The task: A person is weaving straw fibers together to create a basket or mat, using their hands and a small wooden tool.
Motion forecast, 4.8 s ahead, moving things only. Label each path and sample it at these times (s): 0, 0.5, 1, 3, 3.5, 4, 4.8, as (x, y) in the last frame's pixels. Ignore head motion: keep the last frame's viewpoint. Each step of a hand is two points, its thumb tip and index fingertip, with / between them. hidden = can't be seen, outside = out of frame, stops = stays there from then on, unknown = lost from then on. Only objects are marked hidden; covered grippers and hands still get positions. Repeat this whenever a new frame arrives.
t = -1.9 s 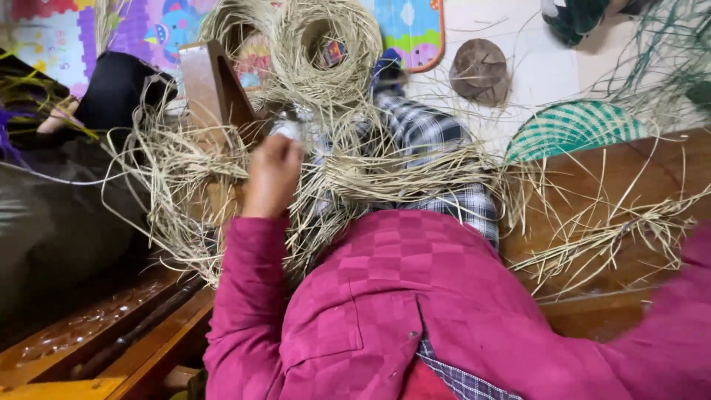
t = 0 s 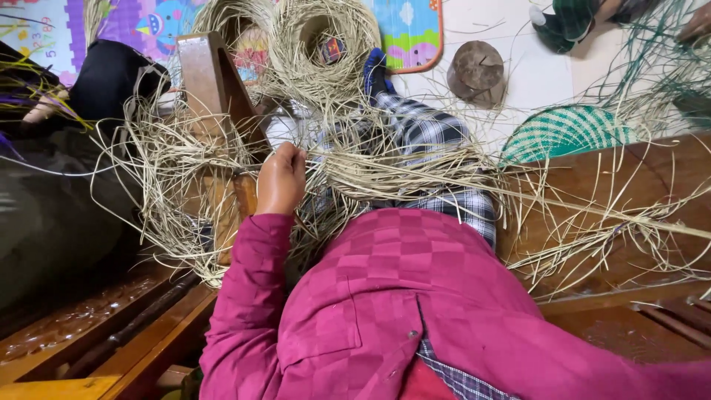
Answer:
small flat wooden tool: hidden hidden hidden hidden hidden (391, 140) (372, 129)
bunch of pale straw strands: (428, 181) (407, 178) (399, 170) (402, 177) (390, 176) (389, 186) (384, 188)
left hand: (303, 155)/(299, 159) (269, 135)/(270, 142) (367, 179)/(364, 179) (291, 149)/(287, 151) (262, 138)/(260, 144) (369, 168)/(367, 175) (380, 174)/(371, 173)

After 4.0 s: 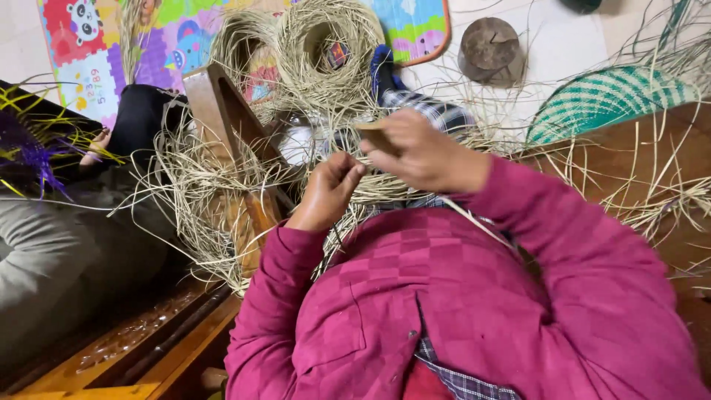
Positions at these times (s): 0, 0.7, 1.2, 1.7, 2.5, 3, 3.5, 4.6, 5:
small flat wooden tool: (378, 138) (359, 130) hidden hidden (457, 76) (664, 12) (368, 146) (395, 127) (380, 128)
bunch of pale straw strands: (383, 183) (380, 186) (420, 167) (414, 172) (412, 162) (411, 166) (381, 187) (394, 182) (386, 184)
left hand: (363, 168)/(362, 176) (375, 173)/(366, 173) (373, 192)/(366, 194) (371, 174)/(373, 172) (388, 185)/(384, 184) (337, 181)/(329, 191) (375, 184)/(381, 182) (383, 180)/(380, 179) (376, 174)/(377, 179)
right hand: (372, 148)/(374, 156) (347, 145)/(374, 161) (529, 44)/(533, 64) (559, 90)/(556, 96) (439, 91)/(448, 101) (654, 25)/(658, 40) (369, 159)/(382, 175) (388, 144)/(390, 160) (373, 134)/(387, 148)

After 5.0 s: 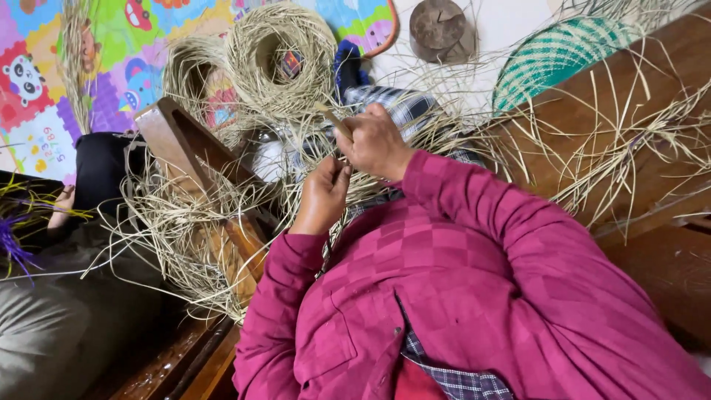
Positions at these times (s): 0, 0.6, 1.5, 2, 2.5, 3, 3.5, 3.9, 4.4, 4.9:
small flat wooden tool: (338, 123) (399, 43) outside (338, 154) (366, 117) (583, 20) (351, 155) (360, 140) (417, 82) (493, 49)
bunch of pale straw strands: (358, 178) (362, 163) (395, 145) (348, 175) (366, 170) (400, 150) (352, 177) (357, 171) (391, 162) (415, 151)
left hand: (346, 169)/(349, 175) (308, 194)/(308, 201) (333, 175)/(334, 180) (354, 180)/(353, 179) (368, 187)/(369, 187) (347, 190)/(346, 197) (364, 184)/(359, 189) (368, 187)/(367, 188) (373, 191)/(371, 199) (375, 198)/(374, 200)
right hand: (332, 131)/(351, 142) (396, 63)/(405, 87) outside/(570, 39) (339, 163)/(358, 177) (360, 124)/(378, 137) (579, 20)/(582, 41) (352, 163)/(372, 180) (357, 145)/(375, 161) (414, 87)/(424, 108) (488, 53)/(491, 77)

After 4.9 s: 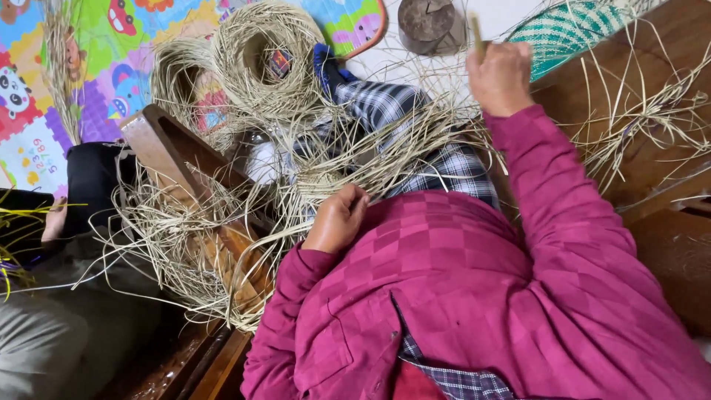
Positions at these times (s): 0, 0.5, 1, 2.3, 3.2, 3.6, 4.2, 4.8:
small flat wooden tool: (478, 40) (344, 152) (347, 162) (356, 128) (348, 163) (337, 157) (405, 72) hidden
bunch of pale straw strands: (405, 150) (351, 177) (348, 180) (359, 174) (345, 180) (340, 180) (376, 163) (380, 163)
left hand: (367, 200)/(366, 203) (357, 186)/(356, 184) (361, 199)/(356, 195) (361, 192)/(358, 196) (362, 193)/(359, 194) (357, 182)/(353, 188) (357, 200)/(349, 207) (312, 205)/(304, 211)
right hand: (474, 45)/(479, 69) (344, 176)/(374, 188) (348, 178)/(378, 185) (356, 134)/(375, 149) (351, 172)/(369, 185) (332, 165)/(358, 174) (403, 73)/(404, 81) unknown

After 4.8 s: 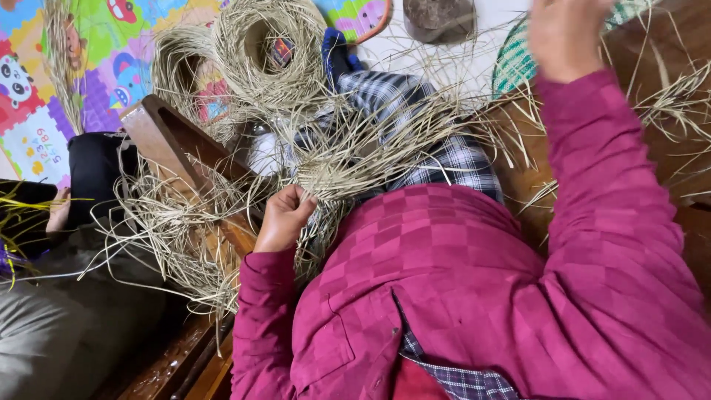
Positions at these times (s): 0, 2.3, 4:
small flat wooden tool: hidden (342, 164) (352, 135)
bunch of pale straw strands: (383, 156) (328, 181) (327, 174)
left hand: (315, 198)/(307, 204) (323, 187)/(331, 197) (289, 180)/(296, 184)

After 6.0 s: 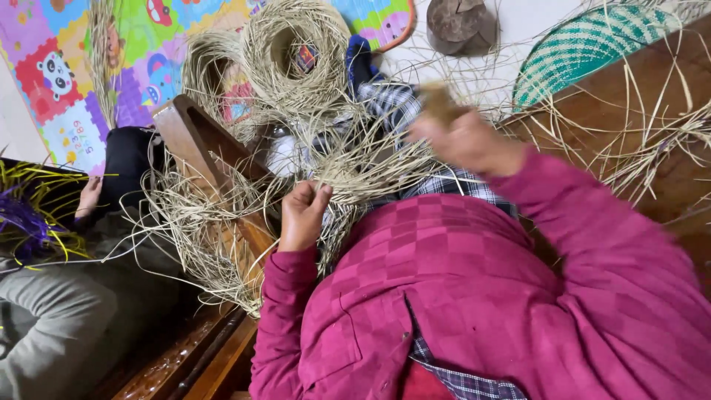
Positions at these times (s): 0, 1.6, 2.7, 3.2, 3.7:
small flat wooden tool: (438, 107) (441, 124) (387, 108) (354, 159) (375, 101)
bunch of pale straw strands: (372, 172) (380, 165) (366, 171) (352, 176) (366, 168)
left hand: (330, 186)/(331, 196) (352, 169)/(349, 177) (355, 188)/(350, 189) (365, 185)/(361, 197) (368, 204)/(365, 210)
right hand: (428, 127)/(435, 140) (431, 135)/(424, 144) (371, 122)/(383, 149) (348, 165)/(368, 182) (370, 112)/(383, 127)

